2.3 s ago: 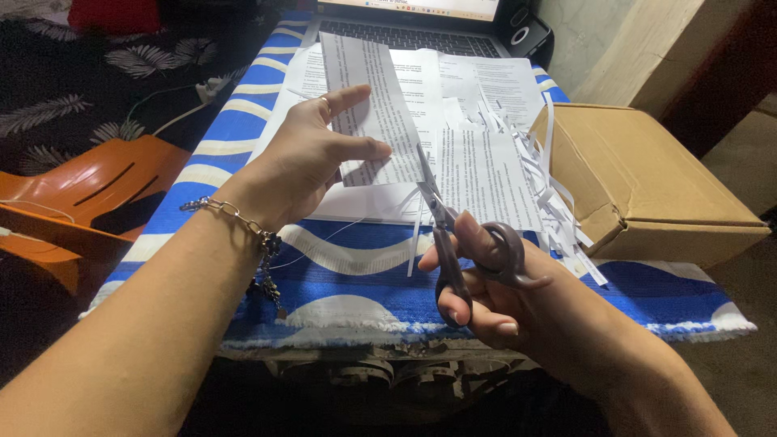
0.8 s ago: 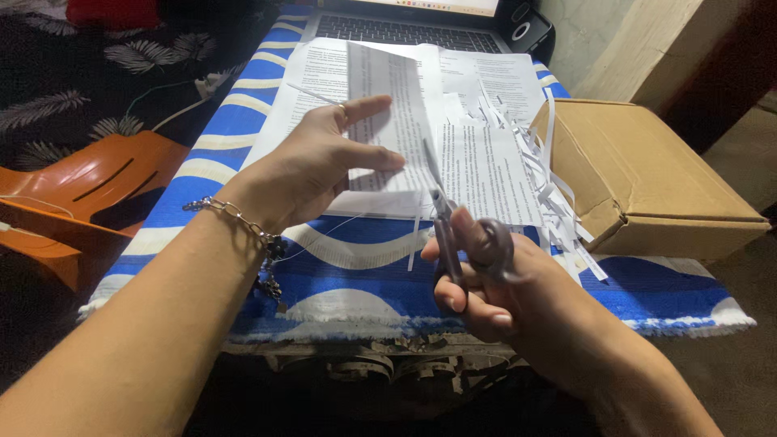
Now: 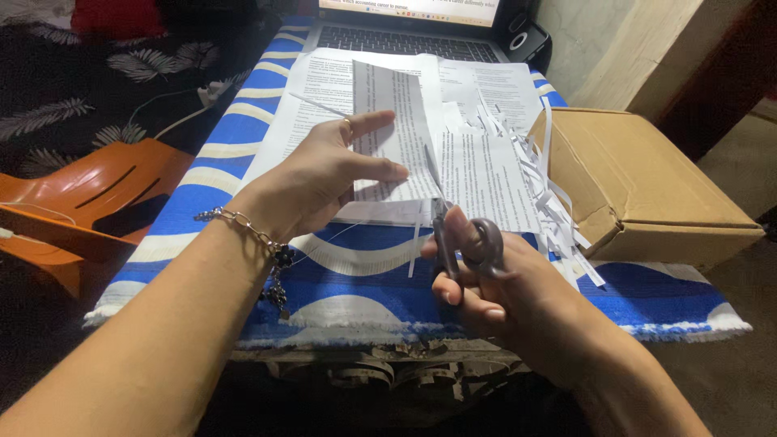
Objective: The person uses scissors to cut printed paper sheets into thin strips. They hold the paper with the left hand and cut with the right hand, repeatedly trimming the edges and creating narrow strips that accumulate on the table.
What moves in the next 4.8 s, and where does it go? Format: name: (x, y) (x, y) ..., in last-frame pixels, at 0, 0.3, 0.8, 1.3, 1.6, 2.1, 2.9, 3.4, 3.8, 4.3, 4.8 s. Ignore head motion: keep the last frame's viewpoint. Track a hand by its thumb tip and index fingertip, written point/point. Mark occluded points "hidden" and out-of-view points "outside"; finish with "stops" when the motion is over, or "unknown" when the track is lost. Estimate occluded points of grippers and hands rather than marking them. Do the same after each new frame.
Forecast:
dark-handled scissors: (447, 223) (447, 216) (449, 214) (449, 215) (451, 211) (450, 209) (457, 200) (453, 200) (460, 187) (461, 177) (453, 181)
printed paper piece: (393, 131) (397, 133) (397, 135) (398, 145) (403, 150) (401, 152) (407, 165) (405, 169) (411, 169) (414, 178) (409, 176)
left hand: (401, 174)/(389, 123) (405, 176)/(393, 125) (408, 178)/(394, 127) (410, 183)/(395, 136) (414, 188)/(403, 141) (414, 188)/(399, 141) (419, 206)/(407, 151) (420, 211)/(404, 157) (423, 207)/(410, 154) (425, 212)/(416, 160) (420, 208)/(409, 162)
right hand: (468, 203)/(435, 264) (466, 195)/(431, 255) (468, 203)/(430, 250) (466, 195)/(434, 250) (467, 193)/(432, 246) (463, 189)/(431, 239) (465, 169)/(450, 216) (462, 178)/(457, 225) (466, 157)/(453, 211) (469, 144)/(445, 192) (456, 158)/(454, 207)

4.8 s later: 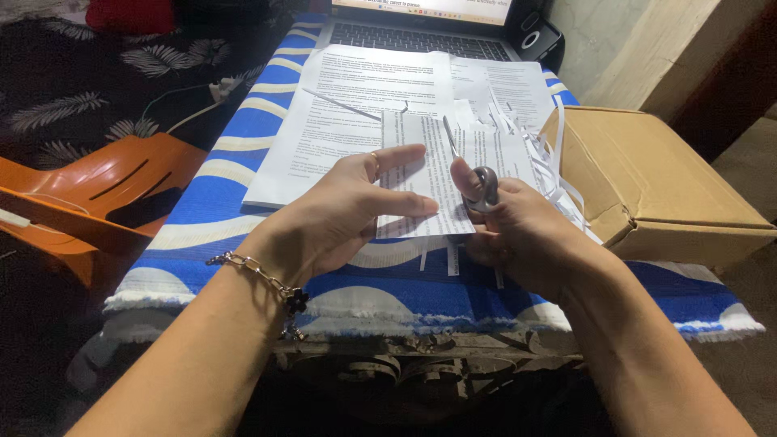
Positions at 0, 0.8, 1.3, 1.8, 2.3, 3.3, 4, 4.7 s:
dark-handled scissors: (464, 180) (508, 163) (527, 185) (520, 192) (522, 194) (497, 204) (462, 218) (453, 234)
printed paper piece: (420, 174) (383, 167) (379, 148) (379, 148) (379, 148) (377, 163) (387, 136) (385, 150)
thin paper strip: (452, 243) (452, 243) (452, 243) (461, 218) (450, 199) (448, 197) hidden hidden
left hand: (431, 206)/(420, 160) (401, 202)/(389, 146) (414, 194)/(433, 153) (451, 212)/(462, 202) (445, 195)/(450, 179) (361, 186)/(351, 127) (376, 162)/(374, 117) (377, 165)/(362, 117)
right hand: (467, 157)/(463, 206) (528, 134)/(479, 179) (549, 160)/(503, 200) (539, 167)/(497, 208) (541, 175)/(502, 212) (514, 182)/(478, 223) (483, 207)/(444, 256) (473, 224)/(434, 277)

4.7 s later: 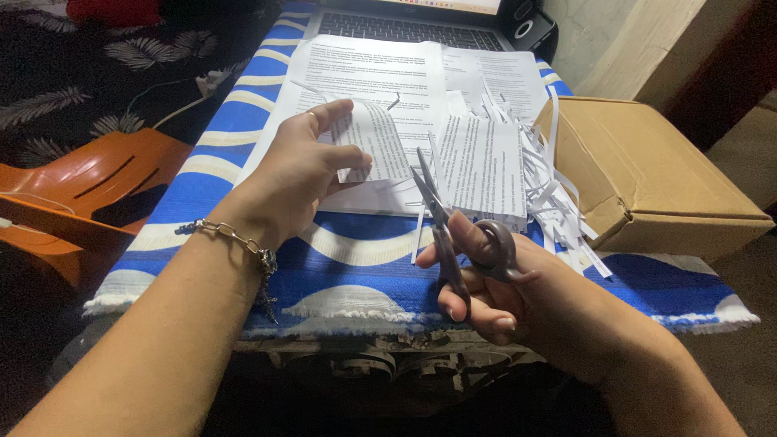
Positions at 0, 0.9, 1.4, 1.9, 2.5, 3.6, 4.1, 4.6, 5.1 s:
printed paper piece: (374, 141) (394, 126) (398, 121) (401, 121) (399, 125) (409, 143) (412, 147) (420, 150) (416, 158)
left hand: (367, 157)/(351, 108) (397, 159)/(377, 108) (403, 165)/(379, 111) (403, 163)/(380, 111) (402, 167)/(381, 116) (412, 181)/(391, 127) (421, 183)/(396, 131) (429, 191)/(407, 136) (402, 149)/(395, 123)
right hand: (464, 214)/(426, 270) (452, 210)/(419, 268) (448, 208)/(417, 265) (450, 210)/(418, 269) (449, 214)/(417, 271) (456, 208)/(421, 261) (454, 216)/(421, 257) (463, 197)/(423, 255) (448, 208)/(422, 263)

